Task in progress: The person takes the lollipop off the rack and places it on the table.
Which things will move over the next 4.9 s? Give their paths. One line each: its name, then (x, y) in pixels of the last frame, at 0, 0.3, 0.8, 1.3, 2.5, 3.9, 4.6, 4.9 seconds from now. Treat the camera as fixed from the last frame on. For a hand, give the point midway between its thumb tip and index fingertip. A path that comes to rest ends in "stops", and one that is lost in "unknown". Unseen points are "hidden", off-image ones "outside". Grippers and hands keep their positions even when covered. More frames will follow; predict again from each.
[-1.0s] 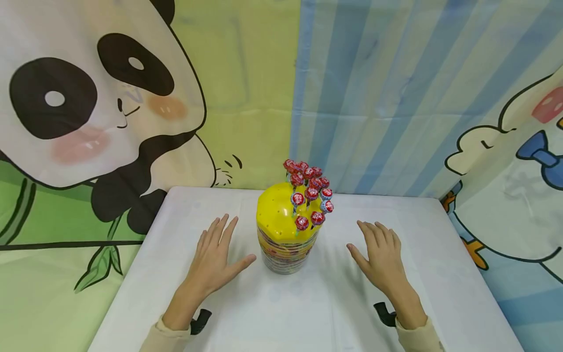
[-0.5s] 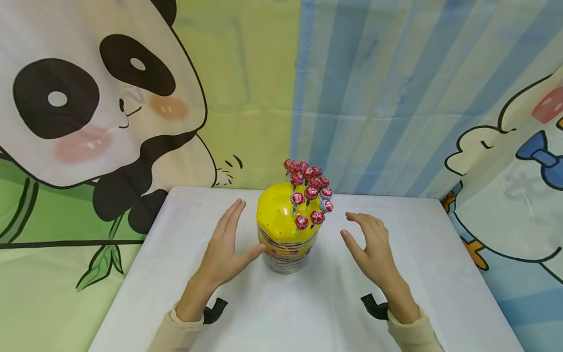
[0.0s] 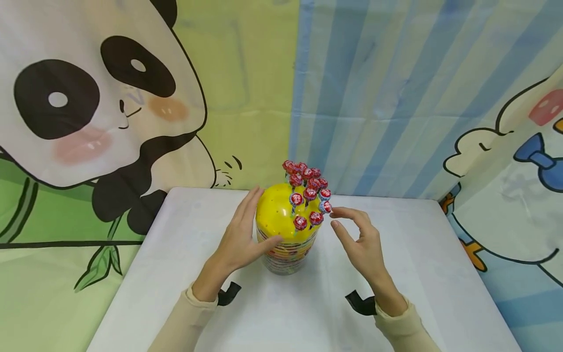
blue-wrapped lollipop: (325, 207) (325, 207) (325, 208) (326, 205) (343, 196) (335, 211) stops
right hand: (332, 219) (325, 217) (320, 218) (321, 215) (339, 204) (336, 218) (336, 205) (327, 206)

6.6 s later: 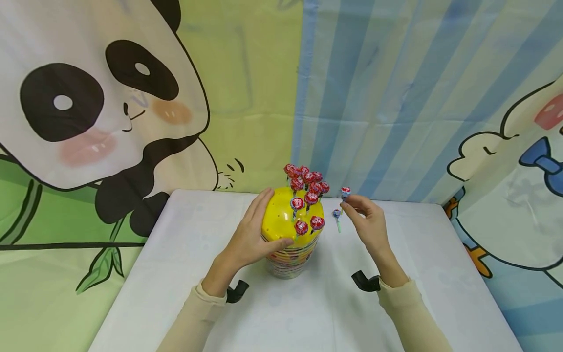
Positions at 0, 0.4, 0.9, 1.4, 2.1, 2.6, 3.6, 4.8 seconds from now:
blue-wrapped lollipop: (346, 193) (352, 200) (349, 210) (346, 213) stops
right hand: (341, 204) (349, 208) (349, 217) (346, 220) (346, 219) (347, 216) (321, 230) (312, 232)

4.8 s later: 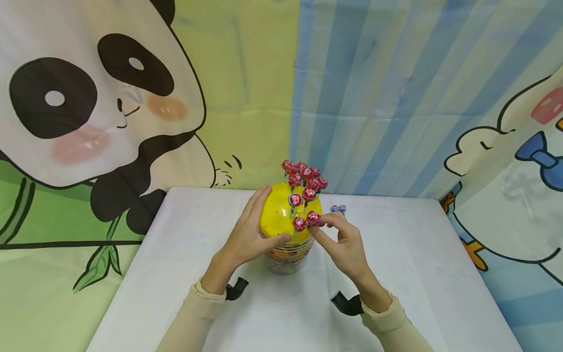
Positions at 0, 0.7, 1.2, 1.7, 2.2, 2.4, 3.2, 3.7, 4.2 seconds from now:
red-wrapped lollipop: (313, 218) (322, 211) (351, 194) (360, 191) (359, 196) (356, 200) (350, 208) stops
right hand: (310, 229) (318, 221) (345, 204) (357, 201) (357, 203) (356, 208) (351, 215) (352, 214) (346, 198)

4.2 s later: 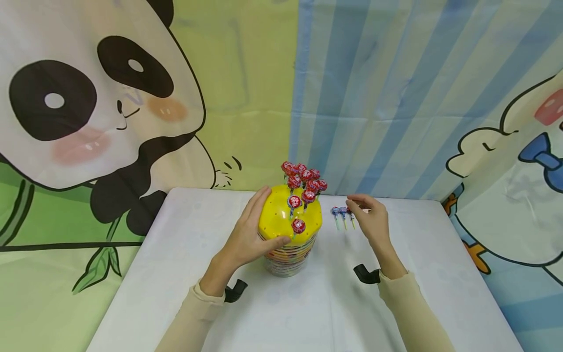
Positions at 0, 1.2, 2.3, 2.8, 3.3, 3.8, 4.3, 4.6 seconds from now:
red-wrapped lollipop: (298, 226) (299, 226) (305, 217) (343, 196) (361, 195) (362, 203) (359, 208) (358, 210)
right hand: (346, 200) (297, 238) (302, 228) (339, 210) (360, 202) (362, 211) (360, 215) (359, 216)

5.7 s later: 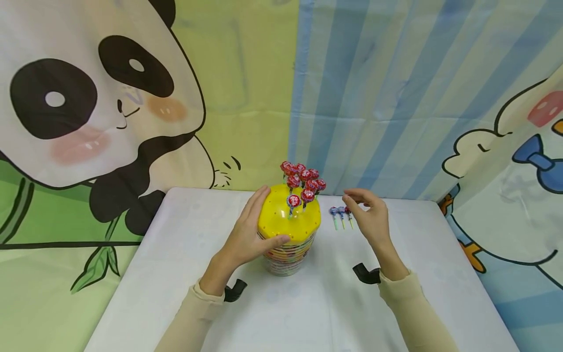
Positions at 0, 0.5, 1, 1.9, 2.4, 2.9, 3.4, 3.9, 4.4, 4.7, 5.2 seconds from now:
red-wrapped lollipop: (320, 185) (320, 185) (320, 185) (332, 175) (354, 185) (370, 198) (367, 208) stops
right hand: (343, 195) (320, 195) (314, 195) (327, 186) (352, 196) (369, 206) (367, 215) (365, 217) (367, 212) (355, 201) (331, 201)

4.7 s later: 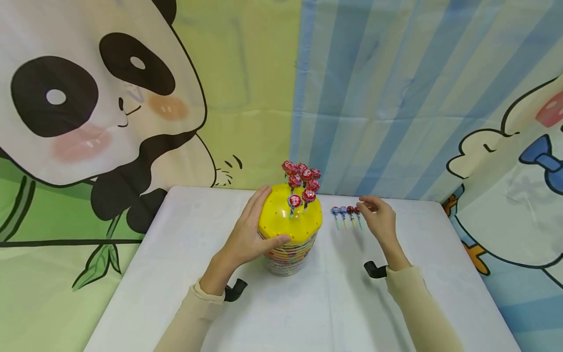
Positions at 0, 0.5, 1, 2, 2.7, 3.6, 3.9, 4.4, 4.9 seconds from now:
red-wrapped lollipop: (309, 196) (309, 196) (309, 196) (318, 189) (376, 183) (379, 206) (375, 209) stops
right hand: (358, 202) (332, 201) (310, 210) (314, 203) (371, 196) (378, 214) (377, 217) stops

